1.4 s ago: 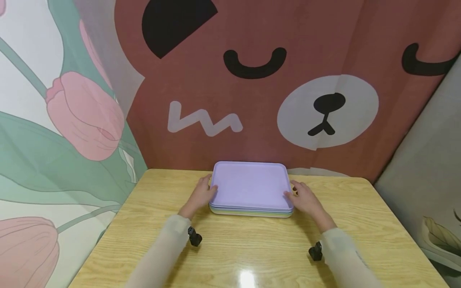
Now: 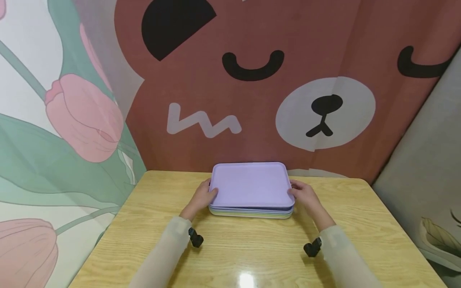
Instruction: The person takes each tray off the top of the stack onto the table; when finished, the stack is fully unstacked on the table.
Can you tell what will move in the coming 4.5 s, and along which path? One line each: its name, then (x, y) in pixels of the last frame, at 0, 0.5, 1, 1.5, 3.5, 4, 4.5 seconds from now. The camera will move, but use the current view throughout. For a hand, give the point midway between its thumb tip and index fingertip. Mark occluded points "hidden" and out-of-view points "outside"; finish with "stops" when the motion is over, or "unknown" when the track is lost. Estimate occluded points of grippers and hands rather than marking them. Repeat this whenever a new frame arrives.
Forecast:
purple tray: (251, 185) (259, 186) (273, 189) (285, 192) hidden hidden hidden
right hand: (292, 186) (299, 186) (314, 190) (327, 193) unknown

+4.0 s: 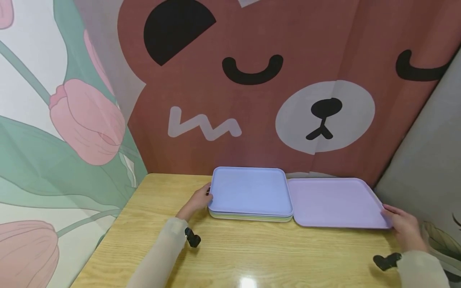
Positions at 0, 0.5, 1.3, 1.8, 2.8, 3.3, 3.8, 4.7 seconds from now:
blue tray: (250, 190) (250, 190) (250, 190) (250, 190) (250, 190) (250, 190) (250, 190) (240, 189)
left hand: (214, 188) (214, 188) (213, 188) (213, 188) (213, 188) (213, 188) (212, 188) (205, 187)

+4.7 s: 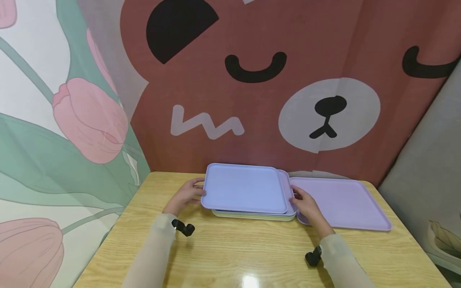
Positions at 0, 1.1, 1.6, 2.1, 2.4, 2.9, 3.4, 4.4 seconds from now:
blue tray: (243, 188) (216, 187) (201, 187) (190, 186) (182, 186) (172, 187) (172, 191) (177, 193)
left hand: (207, 186) (180, 185) (164, 185) (152, 185) (143, 184) (131, 184) (132, 185) (158, 181)

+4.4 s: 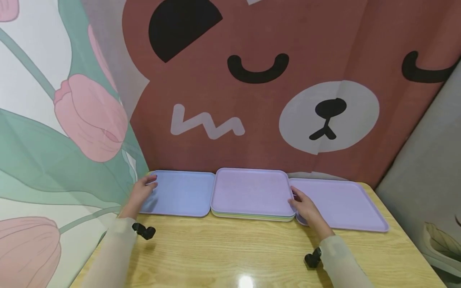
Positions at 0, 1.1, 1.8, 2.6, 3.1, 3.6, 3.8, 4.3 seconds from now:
left hand: (158, 180) (200, 186) (215, 189) stops

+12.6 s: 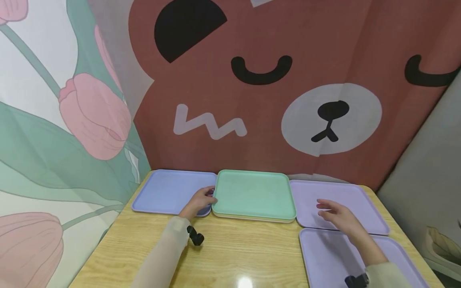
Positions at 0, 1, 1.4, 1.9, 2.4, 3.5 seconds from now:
right hand: (320, 208) (299, 197) (295, 196) (293, 196) (294, 196) (295, 190)

